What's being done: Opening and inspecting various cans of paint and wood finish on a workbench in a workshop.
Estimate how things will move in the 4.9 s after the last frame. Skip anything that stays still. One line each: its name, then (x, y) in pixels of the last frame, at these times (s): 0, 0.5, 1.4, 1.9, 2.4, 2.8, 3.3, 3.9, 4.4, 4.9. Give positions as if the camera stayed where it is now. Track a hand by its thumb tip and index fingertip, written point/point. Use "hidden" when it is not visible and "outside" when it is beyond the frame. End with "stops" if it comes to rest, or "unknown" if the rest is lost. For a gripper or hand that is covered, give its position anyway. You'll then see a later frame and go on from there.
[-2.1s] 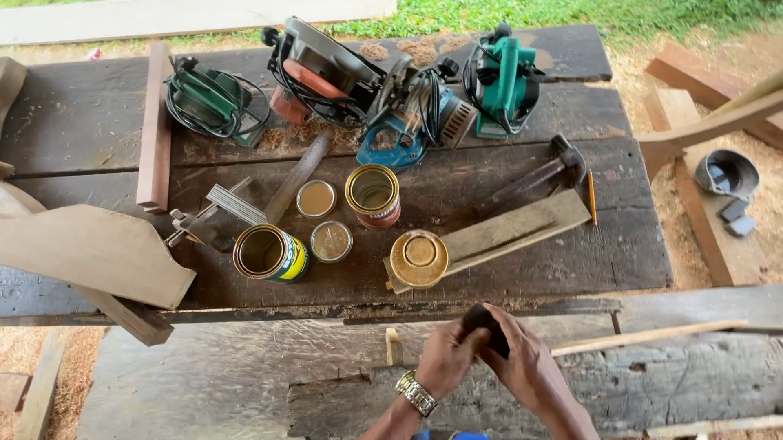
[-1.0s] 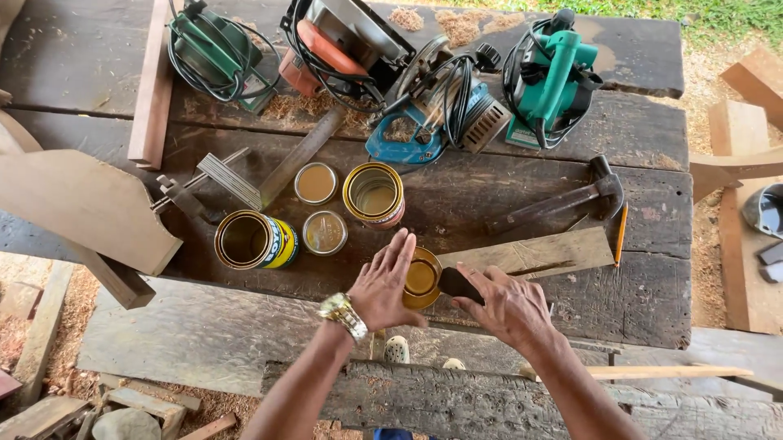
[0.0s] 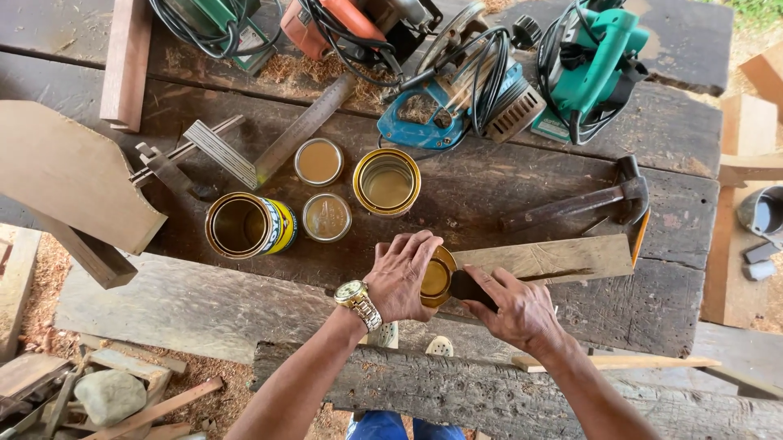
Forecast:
small can with gold lid: (432, 275) (434, 264) (422, 260) (423, 242) (419, 258) (420, 254) (422, 239) (420, 252) (410, 246) (413, 237)
flat dark metal blade: (482, 292) (479, 292) (478, 291) (472, 289) (480, 289) (477, 290) (472, 294) (482, 314) (485, 318) (476, 315)
left hand: (428, 319)/(435, 238) (427, 315)/(437, 237) (430, 306)/(439, 230) (440, 305)/(439, 230) (430, 318)/(449, 241) (433, 313)/(433, 231) (443, 312)/(435, 232) (421, 325)/(450, 228) (419, 244)/(421, 229) (419, 244)/(423, 230)
right hand: (461, 307)/(467, 262) (460, 303)/(469, 261) (464, 308)/(464, 271) (450, 303)/(459, 263) (464, 308)/(465, 270) (459, 310)/(461, 274) (448, 303)/(459, 267) (452, 291)/(471, 292) (452, 286)/(459, 291) (443, 277)/(455, 295)

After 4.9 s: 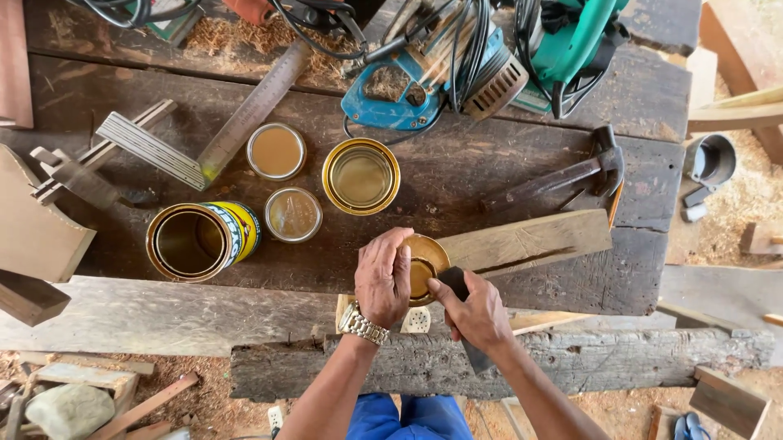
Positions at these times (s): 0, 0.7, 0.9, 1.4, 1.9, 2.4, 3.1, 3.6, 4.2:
flat dark metal blade: (466, 319) (471, 311) (468, 308) (464, 315) (463, 309) (460, 305) (460, 303) (468, 323) (458, 317)
left hand: (405, 246)/(408, 230) (404, 246)/(409, 230) (404, 246)/(408, 231) (405, 248)/(410, 232) (408, 245)/(413, 229) (405, 243)/(413, 228) (406, 253)/(413, 237) (414, 255)/(424, 243) (415, 254)/(427, 242)
right hand: (430, 280)/(441, 296) (430, 286)/(457, 282) (425, 282)/(456, 283) (429, 277)/(446, 289) (432, 277)/(441, 288) (430, 279)/(439, 291) (433, 304)/(449, 308) (427, 290)/(453, 296) (432, 285)/(438, 295)

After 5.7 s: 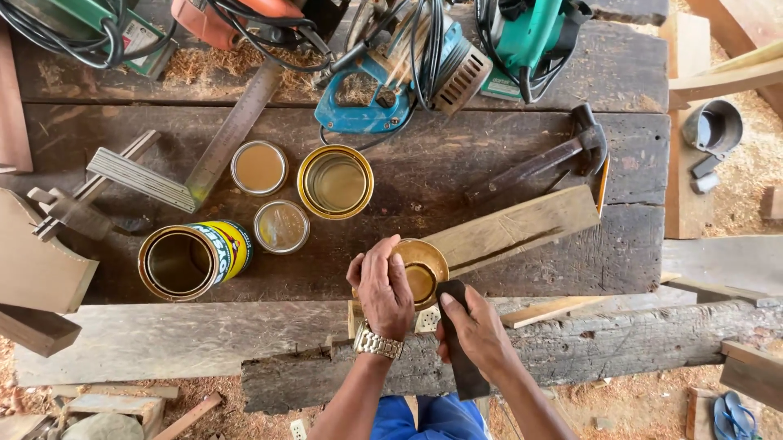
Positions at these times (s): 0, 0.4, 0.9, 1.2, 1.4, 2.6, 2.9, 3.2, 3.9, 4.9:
small can with gold lid: (415, 274) (418, 270) (421, 270) (420, 271) (419, 269) (400, 253) (398, 252) (396, 258) (405, 271) (400, 268)
flat dark metal blade: (462, 340) (459, 335) (450, 322) (480, 344) (485, 354) (478, 395) (475, 393) (473, 387) (516, 343) (524, 283)
left hand: (397, 255)/(398, 237) (397, 254)/(401, 236) (400, 255)/(404, 239) (399, 255)/(403, 239) (396, 254)/(400, 236) (412, 299)/(380, 214) (410, 298)/(378, 214) (410, 301)/(374, 218) (414, 307)/(385, 234) (414, 302)/(391, 243)
right hand: (444, 294)/(443, 306) (427, 285)/(446, 307) (427, 295)/(440, 293) (472, 306)/(468, 321) (478, 311)/(468, 327) (473, 361)/(468, 358) (471, 361)/(467, 358) (472, 352)/(468, 345) (523, 322)/(529, 313) (538, 308)/(534, 309)

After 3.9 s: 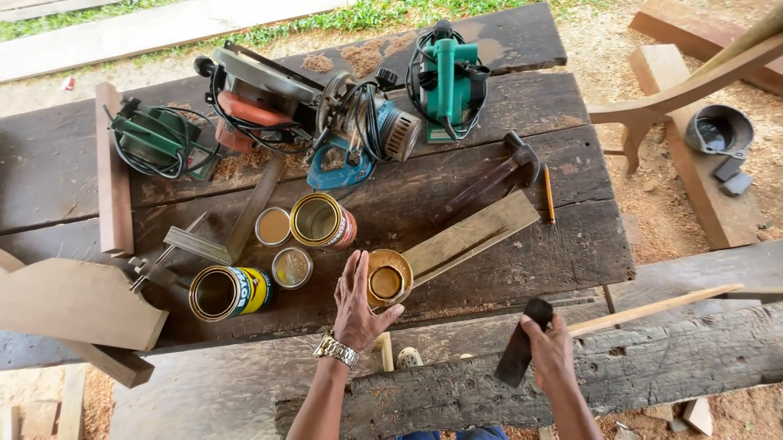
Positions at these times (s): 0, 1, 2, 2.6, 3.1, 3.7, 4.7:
small can with gold lid: (387, 279) (384, 278) (484, 294) (505, 270) stops
flat dark metal blade: (524, 342) (524, 288) (576, 303) (586, 276) (557, 272) (572, 280) (577, 283)
left hand: (402, 309)/(364, 252) (402, 306)/(372, 259) (496, 328)/(474, 266) (519, 297)/(498, 253) (517, 290)/(495, 255) (512, 285)/(489, 255) (514, 286)/(488, 256)
right hand: (523, 319)/(531, 312) (543, 308)/(544, 312) (545, 323)/(552, 309) (560, 274)/(555, 273) (539, 269)/(536, 264) (543, 270)/(539, 266) (546, 268)/(538, 265)

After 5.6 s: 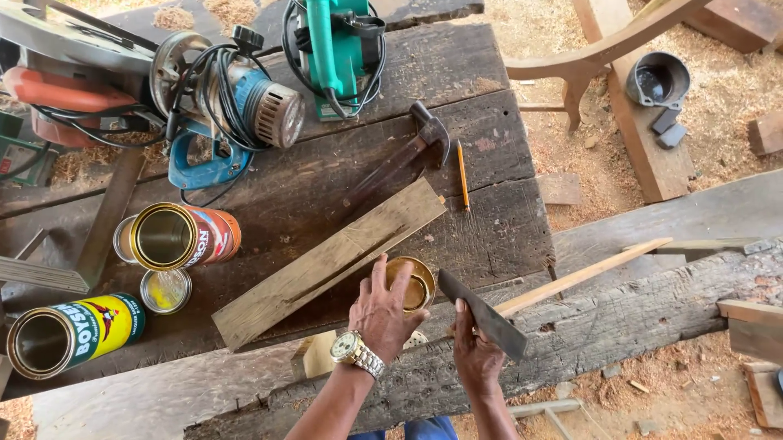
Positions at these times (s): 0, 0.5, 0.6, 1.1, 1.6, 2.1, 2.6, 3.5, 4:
small can with gold lid: (410, 285) (407, 282) (410, 279) (410, 283) (411, 284) (416, 281) (421, 282) (427, 285) (427, 283)
flat dark metal blade: (482, 313) (466, 311) (487, 316) (481, 312) (486, 331) (479, 327) (514, 332) (510, 331) (488, 307)
left hand: (435, 310)/(404, 267) (431, 307)/(409, 269) (425, 306)/(407, 268) (429, 301)/(406, 265) (413, 322)/(410, 261) (416, 322)/(417, 258) (421, 316)/(429, 255) (450, 316)/(418, 256) (454, 317)/(419, 256)
right hand: (459, 308)/(454, 304) (451, 301)/(449, 291) (462, 305)/(456, 294) (460, 302)/(455, 293) (482, 343)/(481, 316) (475, 324)/(466, 322) (502, 319)/(501, 329) (490, 317)/(478, 316) (477, 304)/(470, 298)

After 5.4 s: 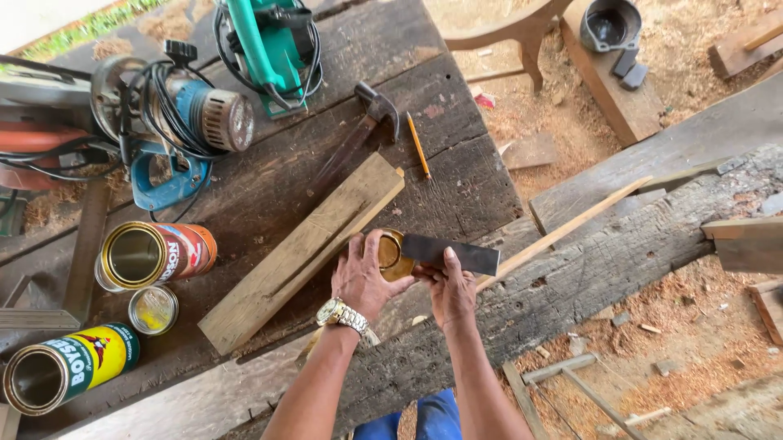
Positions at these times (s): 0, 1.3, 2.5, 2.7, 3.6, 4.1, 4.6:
small can with gold lid: (391, 255) (402, 257) (404, 251) (405, 254) (399, 250) (403, 249) (403, 244)
flat dark metal blade: (450, 254) (456, 287) (437, 262) (443, 266) (451, 256) stops
left hand: (412, 285)/(377, 229) (420, 300)/(379, 225) (421, 282)/(381, 227) (422, 285)/(380, 229) (410, 258)/(388, 218) (388, 228)/(393, 222) (385, 228)/(393, 222)
right hand: (451, 251)/(440, 257) (438, 293)/(452, 262) (417, 269)/(432, 237) (423, 276)/(437, 242) (423, 268)/(434, 238) (423, 268)/(432, 238) (429, 273)/(436, 240)

